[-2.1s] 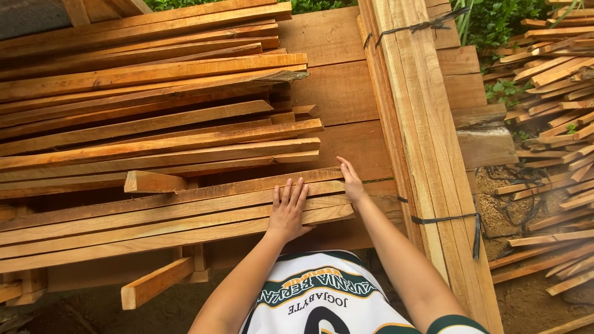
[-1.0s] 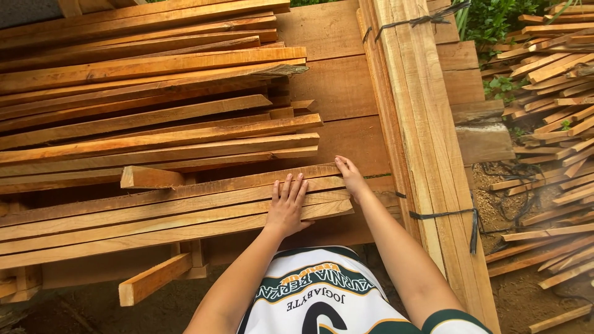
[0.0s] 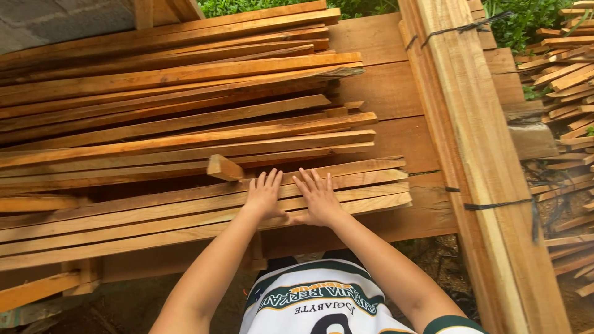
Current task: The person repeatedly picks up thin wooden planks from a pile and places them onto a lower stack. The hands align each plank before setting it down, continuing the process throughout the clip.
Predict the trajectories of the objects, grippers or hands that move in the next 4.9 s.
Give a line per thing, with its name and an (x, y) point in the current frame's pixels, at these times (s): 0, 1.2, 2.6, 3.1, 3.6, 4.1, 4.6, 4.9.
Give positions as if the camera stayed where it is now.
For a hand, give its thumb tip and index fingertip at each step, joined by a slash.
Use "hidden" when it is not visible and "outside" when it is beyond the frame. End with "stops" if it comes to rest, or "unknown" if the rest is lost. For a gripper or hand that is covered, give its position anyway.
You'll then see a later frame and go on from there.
bundle of long thin wooden planks: (167, 218) (151, 222) (133, 228) (139, 225) (145, 223) (143, 223) (136, 226) (132, 227)
left hand: (286, 218)/(280, 173) (272, 209)/(270, 178) (161, 253)/(155, 212) (139, 252)/(131, 218) (136, 250)/(134, 221) (136, 247)/(130, 221) (136, 249)/(133, 220) (137, 253)/(129, 220)
right hand: (292, 222)/(294, 177) (280, 226)/(282, 183) (172, 229)/(176, 192) (158, 251)/(138, 216) (161, 249)/(140, 216) (119, 210)/(153, 202) (99, 221)/(153, 205) (108, 216)/(139, 202)

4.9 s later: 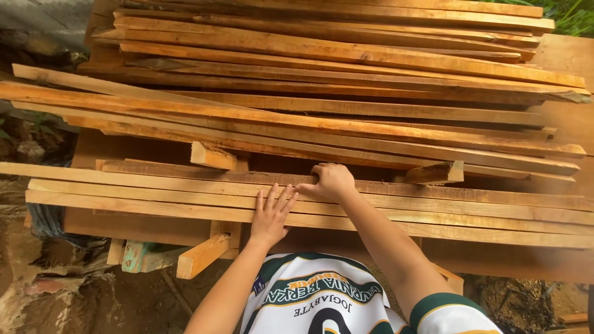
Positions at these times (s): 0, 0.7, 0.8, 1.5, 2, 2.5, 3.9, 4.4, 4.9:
bundle of long thin wooden planks: (303, 202) (303, 202) (302, 202) (291, 201) (272, 203) (257, 199) (262, 201) (294, 206) (301, 204)
left hand: (287, 228)/(296, 194) (269, 198)/(265, 210) (271, 198)/(266, 209) (241, 256)/(250, 250) (160, 191)/(168, 212) (165, 191)/(178, 200) (180, 254)/(191, 265) (276, 205)/(275, 213) (286, 204)/(283, 210)
right hand: (300, 189)/(317, 179) (299, 183)/(312, 184) (292, 189)/(311, 187) (265, 195)/(261, 188) (168, 176)/(197, 171) (151, 168)/(194, 174) (216, 207)/(208, 186) (292, 198)/(307, 185) (303, 206)/(312, 189)

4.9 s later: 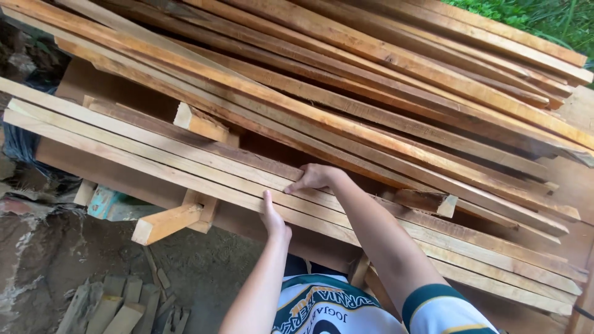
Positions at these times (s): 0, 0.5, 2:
bundle of long thin wooden planks: (283, 193) (279, 196) (216, 181)
left hand: (268, 189)/(264, 194) (271, 223)/(265, 219) (124, 146)/(129, 167)
right hand: (284, 195)/(299, 180) (266, 221)/(277, 165) (119, 137)/(160, 134)

